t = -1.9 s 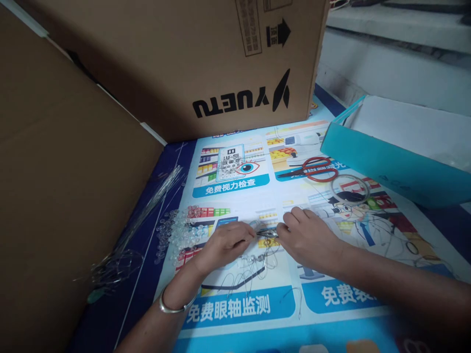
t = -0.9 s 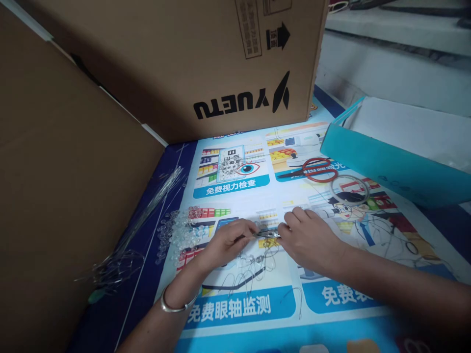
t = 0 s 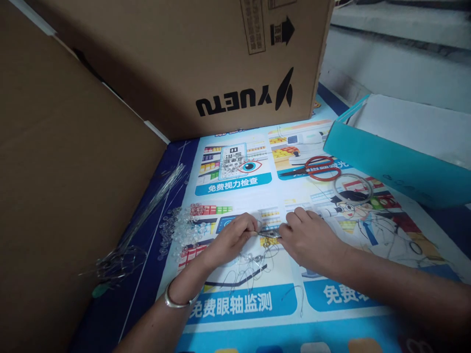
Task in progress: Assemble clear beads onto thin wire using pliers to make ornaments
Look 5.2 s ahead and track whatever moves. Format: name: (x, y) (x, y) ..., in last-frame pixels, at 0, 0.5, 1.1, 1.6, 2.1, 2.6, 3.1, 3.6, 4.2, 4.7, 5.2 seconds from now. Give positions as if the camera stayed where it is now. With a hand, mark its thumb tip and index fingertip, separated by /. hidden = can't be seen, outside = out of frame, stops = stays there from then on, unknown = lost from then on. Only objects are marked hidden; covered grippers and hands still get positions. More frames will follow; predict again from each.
left hand: (255, 231)/(252, 237) (255, 232)/(253, 238) (255, 237)/(261, 233) (251, 236)/(258, 234) (249, 237)/(255, 235) (253, 236)/(253, 239) (254, 231)/(255, 234) (253, 233)/(254, 236) (254, 233)/(258, 234) (254, 233)/(257, 236) (255, 234)/(257, 237)

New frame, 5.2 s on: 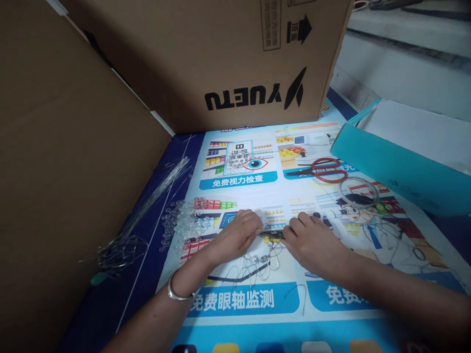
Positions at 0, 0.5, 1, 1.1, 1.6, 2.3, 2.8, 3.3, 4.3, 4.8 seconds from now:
right hand: (291, 240)/(289, 236) (291, 241)/(289, 236) (291, 239)/(291, 238) (289, 239)/(292, 237) (286, 240)/(290, 236) (287, 239)/(291, 236) (286, 238)/(291, 236) (288, 238)/(290, 237) (293, 230)/(291, 229) (293, 230)/(292, 229)

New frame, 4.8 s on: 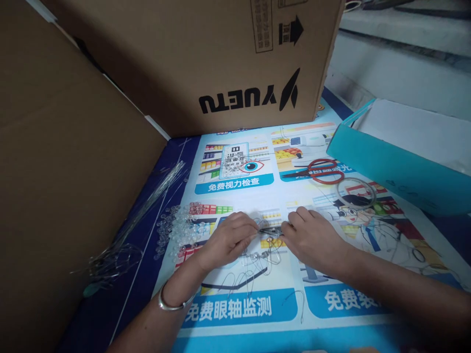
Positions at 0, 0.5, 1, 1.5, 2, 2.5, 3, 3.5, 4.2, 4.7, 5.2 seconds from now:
yellow-handled pliers: (277, 230) (277, 230) (278, 230) (280, 227) (280, 227) (280, 227) (284, 223) (301, 216) stops
left hand: (253, 239)/(259, 239) (252, 239)/(259, 237) (252, 238)/(259, 238) (252, 232)/(257, 233) (251, 231)/(258, 232) (253, 231)/(257, 231) (252, 227)/(256, 226) (251, 222)/(254, 224) (250, 220)/(253, 222) (252, 220)/(255, 221) (254, 220)/(257, 220)
right hand: (290, 233)/(289, 232) (288, 234)/(290, 233) (288, 234)/(289, 234) (285, 232)/(290, 230) (285, 232)/(290, 230) (285, 233)/(289, 228) (289, 227)/(292, 222) (302, 230)/(299, 205) (293, 299)/(280, 290) (292, 288)/(288, 288) (295, 283)/(290, 285)

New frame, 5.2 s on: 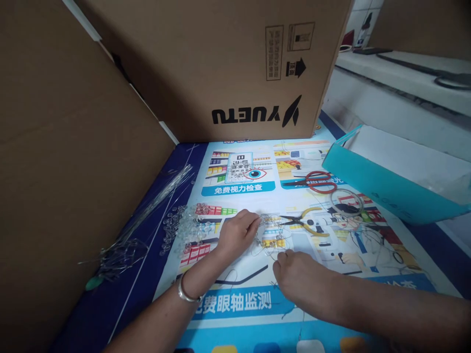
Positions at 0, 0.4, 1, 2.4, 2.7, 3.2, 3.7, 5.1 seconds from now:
clear bead and wire ornament: (263, 223) (263, 222) (263, 222) (262, 221) (271, 236) (274, 231) (275, 234) (271, 222)
short thin wire piece: hidden hidden (279, 258) (293, 257) (289, 249) (294, 232) (286, 234) (274, 216)
left hand: (258, 221)/(260, 221) (258, 221)/(261, 222) (259, 222)/(261, 222) (259, 223)/(262, 216) (268, 241)/(271, 236) (269, 235)/(267, 247) (271, 241)/(270, 249) (265, 222)/(269, 223)
right hand: (293, 279)/(288, 282) (297, 274)/(296, 272) (294, 286)/(289, 282) (302, 264)/(300, 266) (297, 256)/(296, 257) (299, 236)/(299, 242) (292, 235)/(287, 238) (279, 215)/(278, 217)

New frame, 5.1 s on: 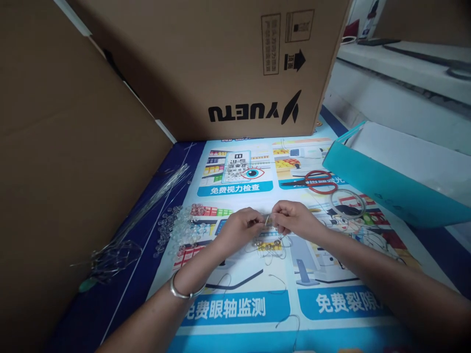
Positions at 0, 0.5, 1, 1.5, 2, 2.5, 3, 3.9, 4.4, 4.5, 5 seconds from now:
short thin wire piece: (269, 219) (273, 217) (275, 218) (275, 222) (276, 228) (275, 223) (272, 224) (268, 225) (265, 227) stops
left hand: (261, 225)/(265, 226) (263, 230)/(269, 230) (263, 231)/(267, 234) (262, 228)/(266, 233) (261, 232)/(266, 231) (261, 225)/(262, 231) (262, 224)/(260, 233) (260, 223)/(256, 234) (260, 223)/(258, 233) (260, 223)/(258, 233) (259, 222)/(260, 229)
right hand: (274, 217)/(274, 220) (274, 214)/(274, 214) (280, 216)/(278, 220) (281, 223)/(280, 226) (296, 229)/(297, 233) (280, 222)/(275, 222) (276, 223)/(274, 224) (272, 226)/(266, 227) (270, 233)/(263, 232) stops

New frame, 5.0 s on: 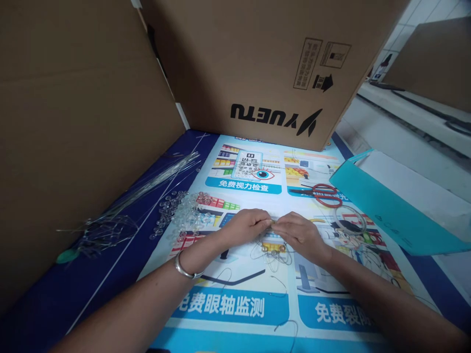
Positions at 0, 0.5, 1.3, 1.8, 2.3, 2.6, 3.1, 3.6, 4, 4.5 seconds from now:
short thin wire piece: (273, 227) (274, 229) (274, 230) (276, 228) (273, 227) (274, 227) (273, 226) (274, 222) (276, 221) (282, 218)
right hand: (281, 233)/(271, 230) (281, 238)/(272, 238) (281, 238)/(274, 239) (281, 234)/(275, 233) (279, 234)/(271, 228) (280, 236)/(272, 232) (278, 230)/(272, 229) (279, 225)/(273, 222) (280, 226)/(276, 218) (289, 221)/(284, 216)

